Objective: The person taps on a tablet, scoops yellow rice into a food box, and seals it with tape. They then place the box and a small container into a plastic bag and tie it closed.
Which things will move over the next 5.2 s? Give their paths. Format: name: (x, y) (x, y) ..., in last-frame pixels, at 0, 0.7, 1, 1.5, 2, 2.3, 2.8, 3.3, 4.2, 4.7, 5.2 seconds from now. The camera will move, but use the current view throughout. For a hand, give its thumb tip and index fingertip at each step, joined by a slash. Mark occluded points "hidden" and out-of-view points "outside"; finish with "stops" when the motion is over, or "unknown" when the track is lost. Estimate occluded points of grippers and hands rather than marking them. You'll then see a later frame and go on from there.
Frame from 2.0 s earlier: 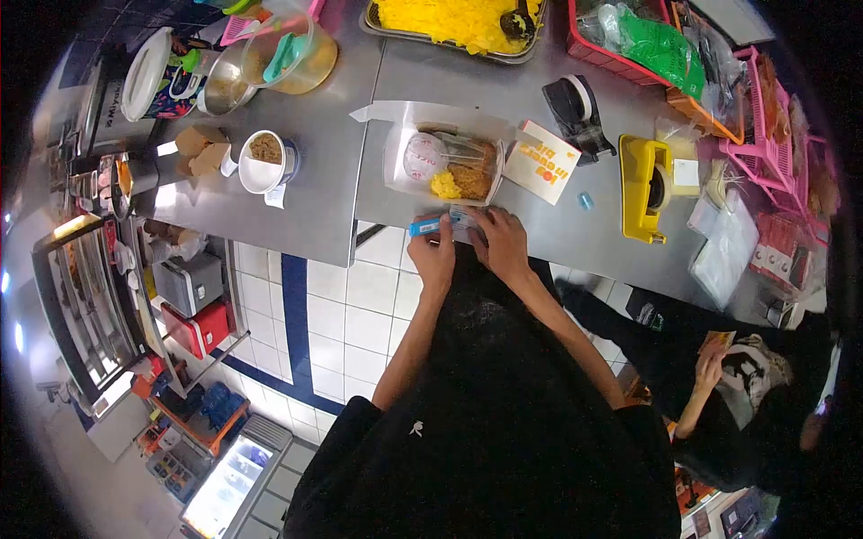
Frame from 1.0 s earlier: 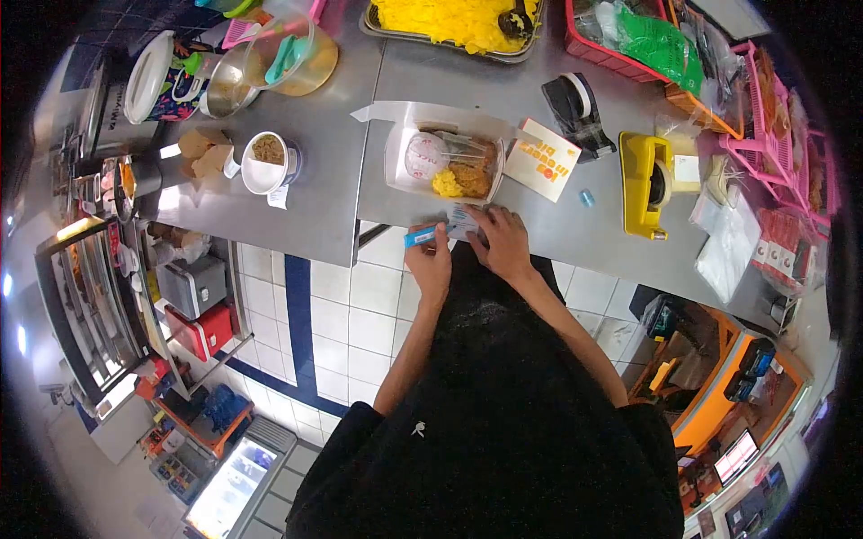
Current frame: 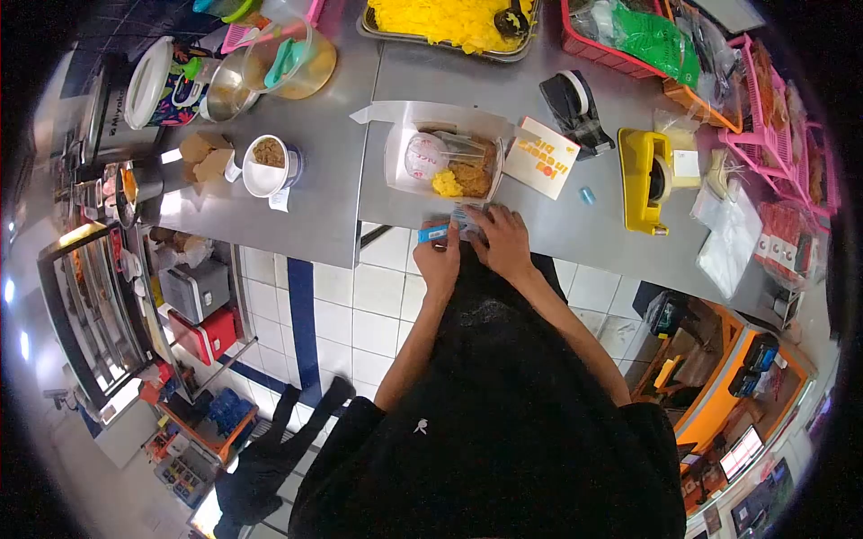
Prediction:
blue highlighter pen: (434, 233) (428, 239) (431, 237) (422, 234) (441, 256) (445, 251) (446, 249) (431, 249) (466, 245) (529, 264) (568, 263)
small blue pen cap: (588, 195) (588, 195) (588, 195) (588, 195) (588, 195) (588, 195) (588, 195) (588, 195) (588, 195) (570, 235) (606, 254)
left hand: (454, 223)/(448, 226) (447, 227)/(442, 229) (448, 227)/(444, 229) (445, 225)/(440, 225) (451, 245)/(445, 236) (455, 244)/(451, 235) (457, 242)/(454, 231) (441, 242)/(437, 231) (479, 247)/(473, 235) (538, 275)/(541, 256) (595, 283)/(587, 266)
right hand: (472, 234)/(468, 207) (472, 235)/(469, 206) (471, 234)/(469, 206) (472, 235)/(469, 206) (471, 234)/(469, 206) (471, 234)/(468, 206) (471, 234)/(468, 206) (472, 234)/(469, 207) (574, 214)/(576, 207) (575, 248)/(550, 229) (613, 267)/(590, 249)

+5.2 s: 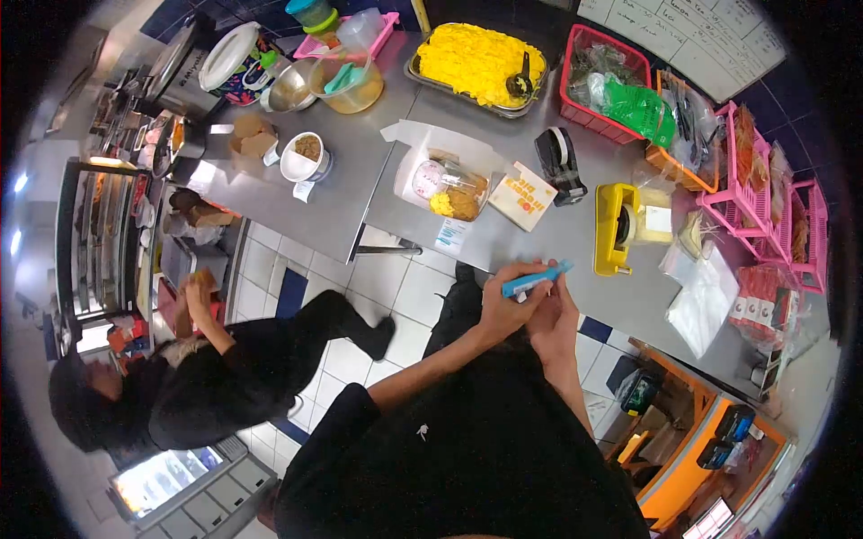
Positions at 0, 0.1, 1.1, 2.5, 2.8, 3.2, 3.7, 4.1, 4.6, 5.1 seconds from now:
blue highlighter pen: (531, 280) (539, 281) (582, 264) (375, 137) stops
small blue pen cap: (562, 267) (571, 261) (614, 250) hidden hidden hidden hidden hidden hidden hidden
printed paper order slip: (452, 237) (452, 237) (452, 237) (452, 237) (452, 237) (452, 237) (452, 237) (452, 237) (442, 240) (521, 214)
left hand: (549, 286)/(543, 270) (557, 287)/(549, 271) (602, 274)/(602, 259) (430, 176)/(405, 142) (434, 179)/(400, 143) (432, 171)/(401, 153) (420, 164)/(408, 156) (421, 170)/(405, 149) (420, 234)/(421, 230) (514, 216)/(519, 194)
right hand: (566, 275)/(548, 260) (575, 272)/(555, 256) (625, 251)/(613, 233) (451, 197)/(468, 184) (457, 193)/(493, 186) (460, 189)/(484, 186) (469, 183)/(487, 187) (467, 193)/(489, 183) (451, 244)/(469, 244) (531, 230)/(545, 231)

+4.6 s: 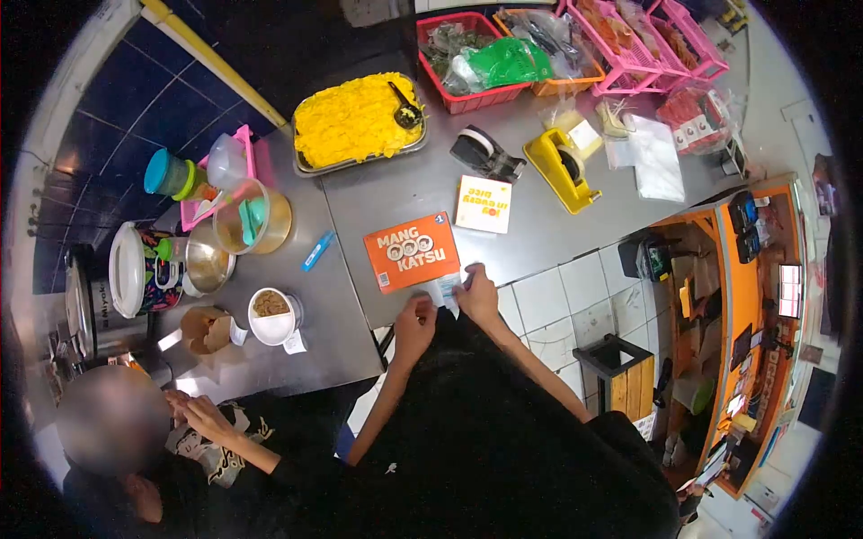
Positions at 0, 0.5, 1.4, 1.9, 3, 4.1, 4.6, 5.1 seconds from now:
printed paper order slip: (446, 291) (495, 222) (527, 242) (568, 249) (586, 252) (619, 234) (617, 223) (602, 207)
small white box with yellow lettering: (483, 205) (483, 205) (528, 233) (569, 244) (583, 239) (620, 230) (616, 215) (596, 201)
left hand: (430, 303)/(426, 299) (495, 228)/(485, 208) (537, 256)/(523, 229) (510, 163)/(508, 166) (588, 218)/(580, 220) (520, 164)/(518, 167) (530, 173)/(529, 175) (518, 181)/(517, 183)
right hand: (455, 288)/(468, 276) (513, 227)/(521, 219) (538, 219)/(539, 212) (578, 219)/(577, 218) (597, 218)/(596, 213) (643, 207)/(640, 207) (644, 194)/(640, 195) (630, 184)/(617, 184)

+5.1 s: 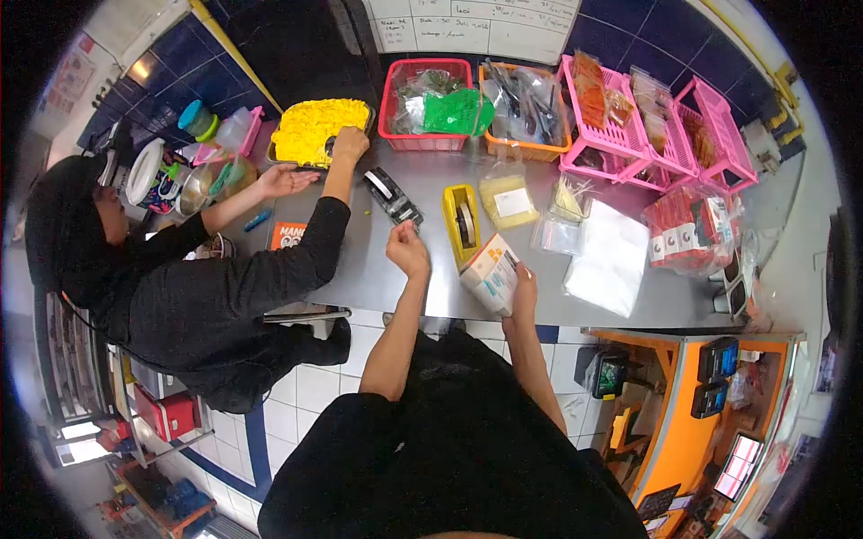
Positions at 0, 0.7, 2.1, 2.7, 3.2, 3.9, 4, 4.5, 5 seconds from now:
printed paper order slip: (498, 282) (515, 242) (533, 280) stops
orange Mang Katsu food box: (289, 239) (289, 239) (329, 265) (362, 264) (377, 264) (415, 277) stops
small white box with yellow lettering: (494, 274) (505, 235) (531, 278) stops
yellow tape dispenser: (462, 224) (462, 224) (462, 224) (462, 224) (462, 224) (462, 224) (464, 217) (420, 171) (419, 178)
left hand: (408, 223)/(410, 226) (492, 268)/(471, 252) (337, 260)/(322, 239) (365, 293)/(369, 271) (382, 287)/(385, 256) (471, 234)/(431, 187) (491, 254)/(456, 205) (421, 202)/(394, 162) (417, 184)/(417, 197)
right hand: (522, 264)/(511, 261) (532, 221)/(522, 217) (354, 303)/(345, 256) (396, 302)/(386, 265) (396, 303)/(393, 271) (409, 309)/(418, 287) (407, 299)/(421, 280) (417, 311)/(423, 280) (423, 315)/(427, 283)

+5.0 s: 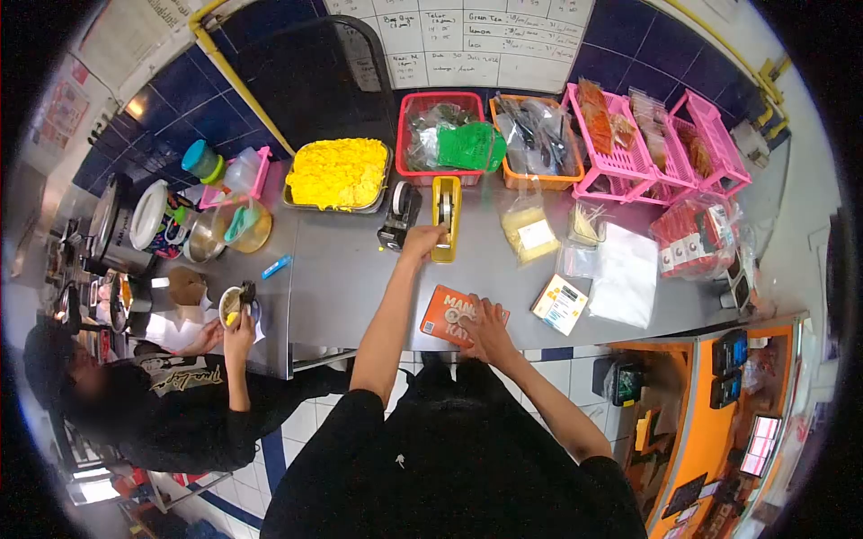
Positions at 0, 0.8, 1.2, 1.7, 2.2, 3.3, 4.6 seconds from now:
orange Mang Katsu food box: (458, 318) (466, 318) (466, 318) (463, 317) (457, 317) (470, 317) (476, 317)
left hand: (447, 224)/(447, 237) (441, 259)/(439, 267) (442, 251)/(435, 264) (445, 304)/(434, 309) (462, 334)/(457, 352) (465, 341)/(454, 346) (582, 339)/(576, 328)
right hand: (463, 351)/(465, 321) (465, 348)/(465, 322) (464, 351)/(465, 320) (464, 348)/(466, 320) (462, 346)/(467, 318) (476, 349)/(481, 315) (606, 267)/(610, 262)

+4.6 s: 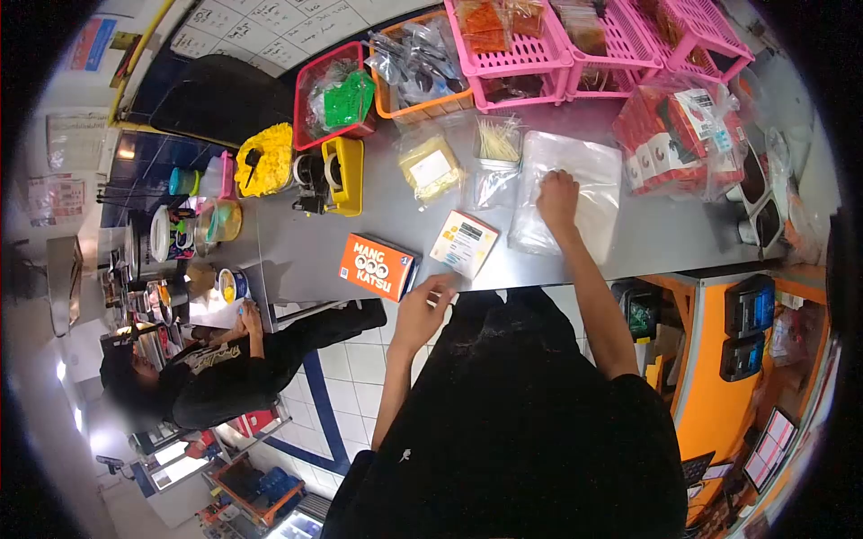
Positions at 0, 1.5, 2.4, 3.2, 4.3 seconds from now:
clear plastic bag: (566, 193) (379, 340) (457, 387) (443, 399) (496, 399)
left hand: (452, 293)/(449, 280) (339, 325)/(351, 333) (475, 402)/(467, 396) (392, 433)/(398, 434) (416, 374)/(424, 361)
right hand: (539, 190)/(547, 183) (391, 366)/(396, 363) (480, 390)/(481, 392) (515, 362)/(517, 364) (521, 421)/(522, 423)

